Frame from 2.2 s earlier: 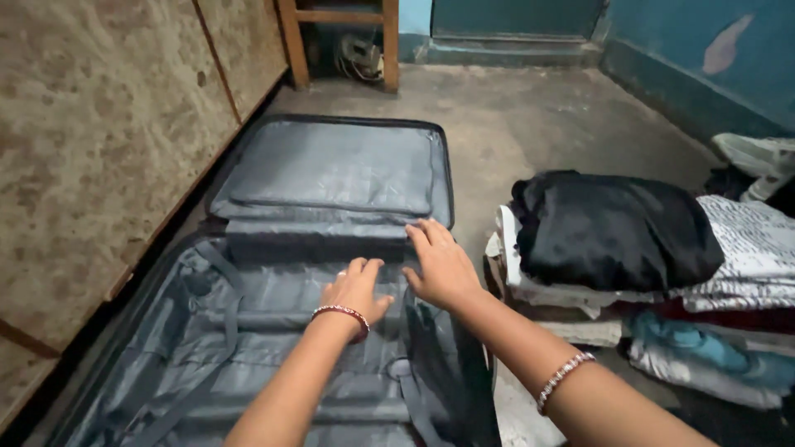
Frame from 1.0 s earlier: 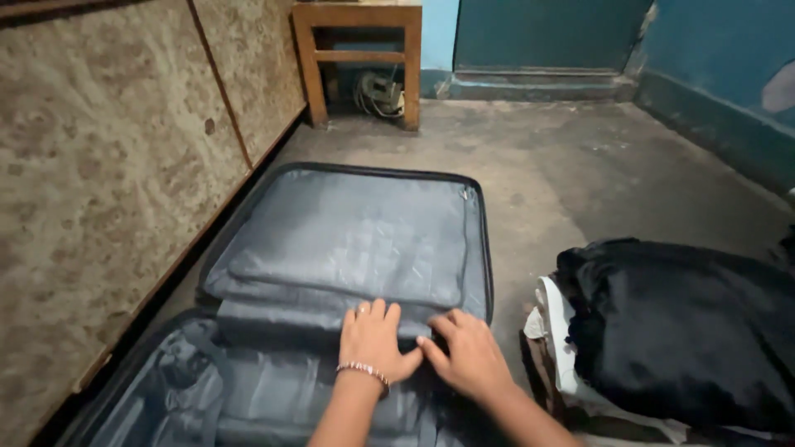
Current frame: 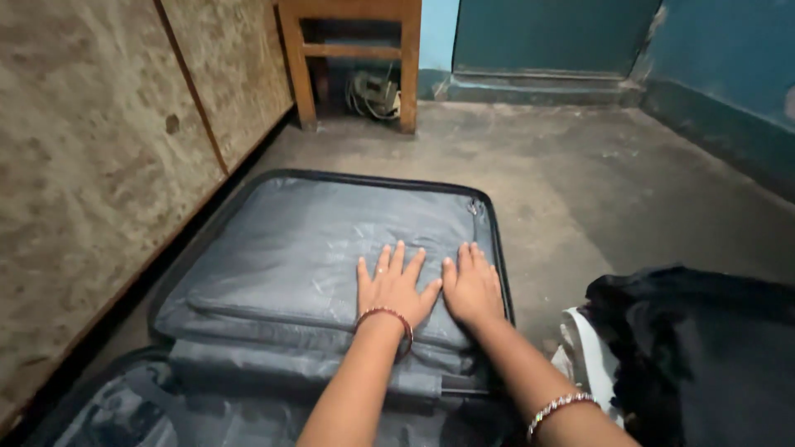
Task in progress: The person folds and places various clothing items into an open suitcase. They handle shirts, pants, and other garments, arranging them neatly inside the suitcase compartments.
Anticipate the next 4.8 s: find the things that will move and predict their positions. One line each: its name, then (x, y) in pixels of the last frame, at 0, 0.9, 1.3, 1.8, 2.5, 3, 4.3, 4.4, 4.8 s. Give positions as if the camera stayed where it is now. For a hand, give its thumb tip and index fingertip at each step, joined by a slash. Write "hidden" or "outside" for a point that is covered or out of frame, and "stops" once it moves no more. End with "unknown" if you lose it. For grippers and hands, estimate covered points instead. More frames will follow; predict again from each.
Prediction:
left hand: (436, 284)/(421, 250) (441, 244)/(419, 216) (439, 243)/(418, 216) (438, 245)/(417, 217) (437, 252)/(418, 225) (429, 266)/(416, 240) (414, 289)/(407, 270) (409, 291)/(404, 282) (424, 314)/(411, 287)
right hand: (447, 263)/(466, 243) (460, 226)/(461, 205) (471, 221)/(474, 214) (480, 211)/(476, 199) (492, 221)/(485, 209) (491, 224)/(492, 224) (497, 308)/(490, 303) (496, 312)/(491, 307) (498, 326)/(497, 320)

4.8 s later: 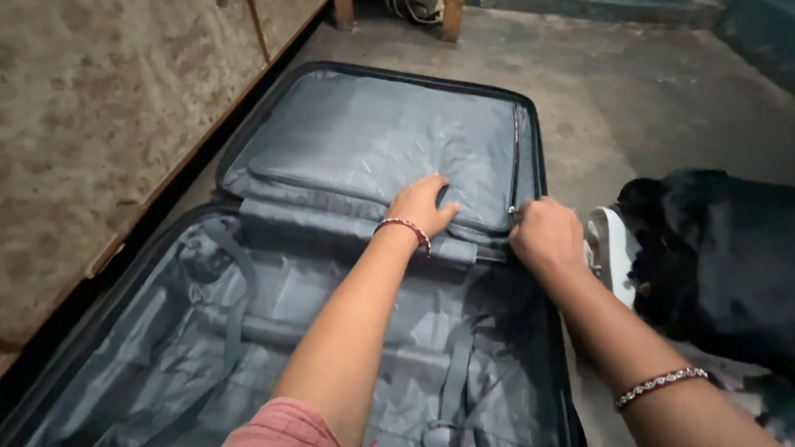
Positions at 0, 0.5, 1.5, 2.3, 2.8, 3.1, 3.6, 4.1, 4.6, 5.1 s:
grey zippered suitcase divider flap: (391, 143) (391, 143) (387, 135) (387, 135) (388, 135) (392, 138) (395, 140) (401, 136) stops
left hand: (455, 203)/(444, 179) (456, 229)/(456, 192) (432, 203)/(430, 199) (333, 179)/(327, 180) (266, 162)/(257, 159) (259, 161)/(241, 153) (241, 160)/(233, 155) (236, 149)/(239, 144) (242, 132)/(240, 130) (240, 137)/(236, 135)
right hand: (523, 220)/(522, 216) (480, 226)/(482, 221) (431, 200)/(441, 201) (401, 194)/(394, 185) (351, 183)/(357, 174) (281, 170)/(292, 150) (287, 165)/(297, 155) (254, 142)/(259, 120) (244, 147)/(238, 143) (254, 140)/(252, 147)

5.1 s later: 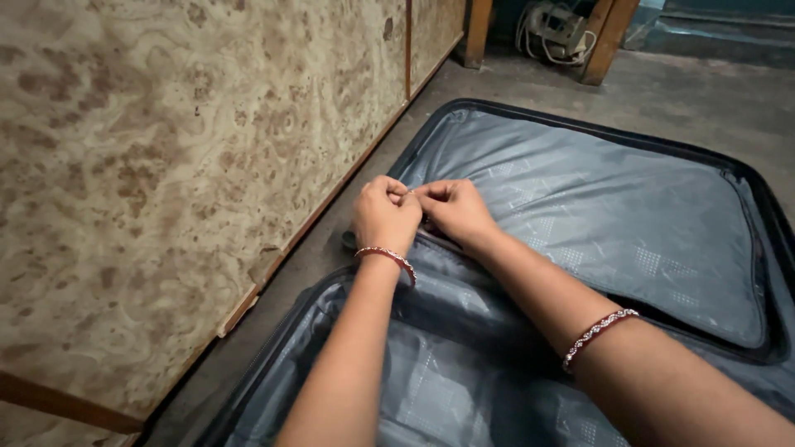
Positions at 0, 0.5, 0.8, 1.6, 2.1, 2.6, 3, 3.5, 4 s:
grey zippered suitcase divider flap: (590, 211) (593, 210) (593, 211) (589, 211) (597, 206) (588, 199) (601, 196) (593, 213) (575, 184)
left hand: (404, 195)/(399, 191) (406, 197)/(398, 188) (416, 203)/(396, 206) (406, 215)/(399, 204) (406, 204)/(401, 196) (415, 217)/(437, 182) (428, 209)/(419, 185) (428, 200)/(417, 207) (454, 223)/(437, 205)
right hand: (414, 198)/(409, 204) (412, 202)/(414, 200) (418, 197)/(418, 202) (409, 191)/(410, 196) (437, 162)/(450, 157) (457, 133)/(463, 130) (463, 130)/(477, 122) (468, 222)/(480, 195) (619, 229)/(624, 216)

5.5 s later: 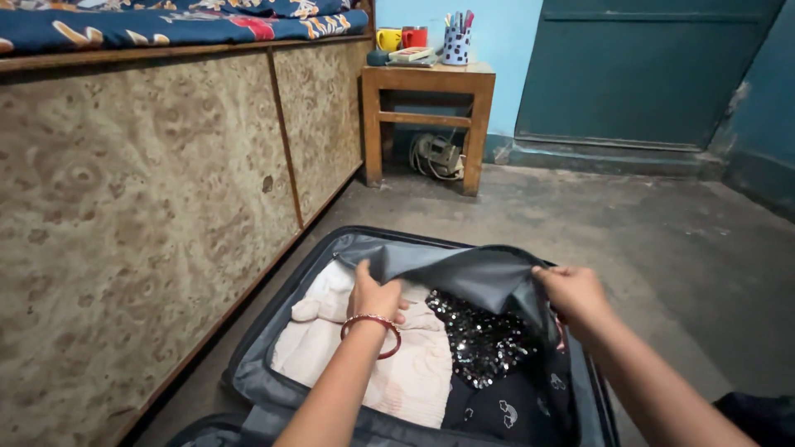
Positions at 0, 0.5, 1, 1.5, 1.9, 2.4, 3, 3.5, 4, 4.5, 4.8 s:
grey zippered suitcase divider flap: (466, 271) (444, 210) (437, 257) stops
black sequined garment: (482, 338) (482, 338) (482, 338) (481, 338) (486, 333) (490, 332) (511, 344) (544, 369) (677, 426) outside outside
left hand: (393, 282)/(371, 262) (419, 235)/(355, 178) (422, 291)/(416, 278) (458, 319)/(441, 280) (482, 351)/(454, 298) (479, 338)/(441, 287) (508, 346)/(495, 324) (526, 367)/(512, 345) (689, 414)/(598, 334) outside/(794, 382) outside
right hand: (534, 269)/(540, 286) (501, 220)/(538, 165) (479, 276)/(487, 234) (494, 310)/(504, 283) (497, 347)/(529, 319) (534, 319)/(526, 299) (555, 334)/(546, 301) (634, 382)/(616, 341) outside/(785, 400) outside outside

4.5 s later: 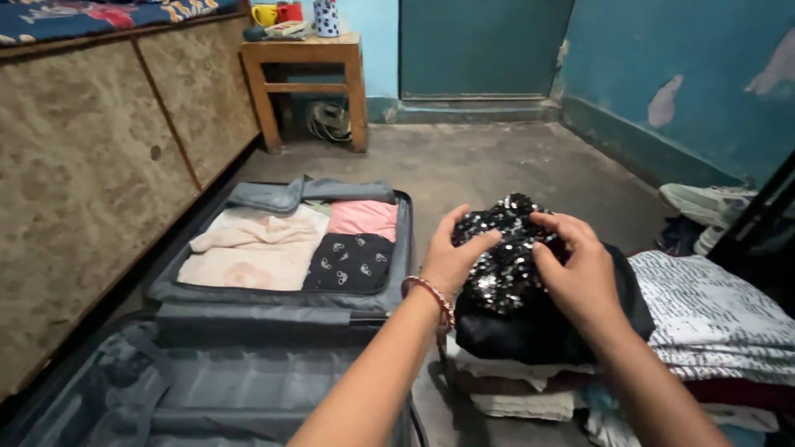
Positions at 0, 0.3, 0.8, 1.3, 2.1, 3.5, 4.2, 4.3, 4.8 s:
black sequined garment: (507, 255) (540, 265) (525, 274) (550, 278) stops
folded black garment with white motifs: (350, 263) (350, 263) (350, 263) (350, 263) (350, 263) (343, 253) (341, 248) (343, 250) (348, 251)
left hand: (495, 238)/(467, 210) (524, 262)/(498, 221) (528, 287)/(524, 249) (442, 268)/(426, 223) (356, 271)/(339, 260) (329, 258)/(333, 255) (333, 280)/(335, 268) (338, 281)/(340, 269) (337, 283)/(334, 274)
right hand: (537, 246)/(536, 215) (579, 262)/(575, 236) (531, 281)/(537, 250) (454, 251)/(464, 223) (364, 282)/(369, 260) (358, 272)/(399, 248) (352, 278)/(379, 251) (353, 282)/(388, 251) (360, 285)/(381, 258)

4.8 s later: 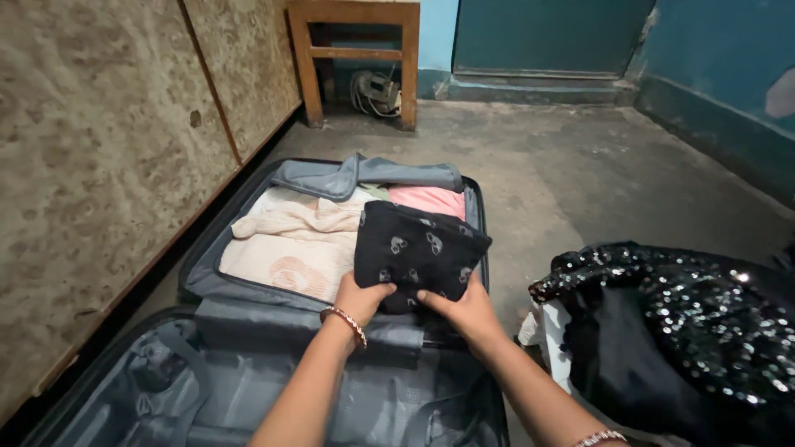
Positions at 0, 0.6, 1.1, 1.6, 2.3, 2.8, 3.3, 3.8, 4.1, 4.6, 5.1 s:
folded black garment with white motifs: (416, 255) (426, 264) (431, 273) (474, 323) (529, 406) outside outside outside outside outside outside
left hand: (394, 286)/(389, 274) (396, 290)/(389, 272) (401, 293)/(397, 279) (431, 322)/(429, 297) (466, 375)/(464, 352) outside/(530, 438) outside outside outside/(509, 423) (528, 435)/(508, 386) (435, 364)/(419, 323)
right hand: (425, 294)/(447, 262) (434, 307)/(442, 283) (447, 306)/(453, 279) (491, 345)/(501, 306) (548, 419)/(553, 365) outside/(632, 445) outside outside outside outside (480, 410)/(492, 344)

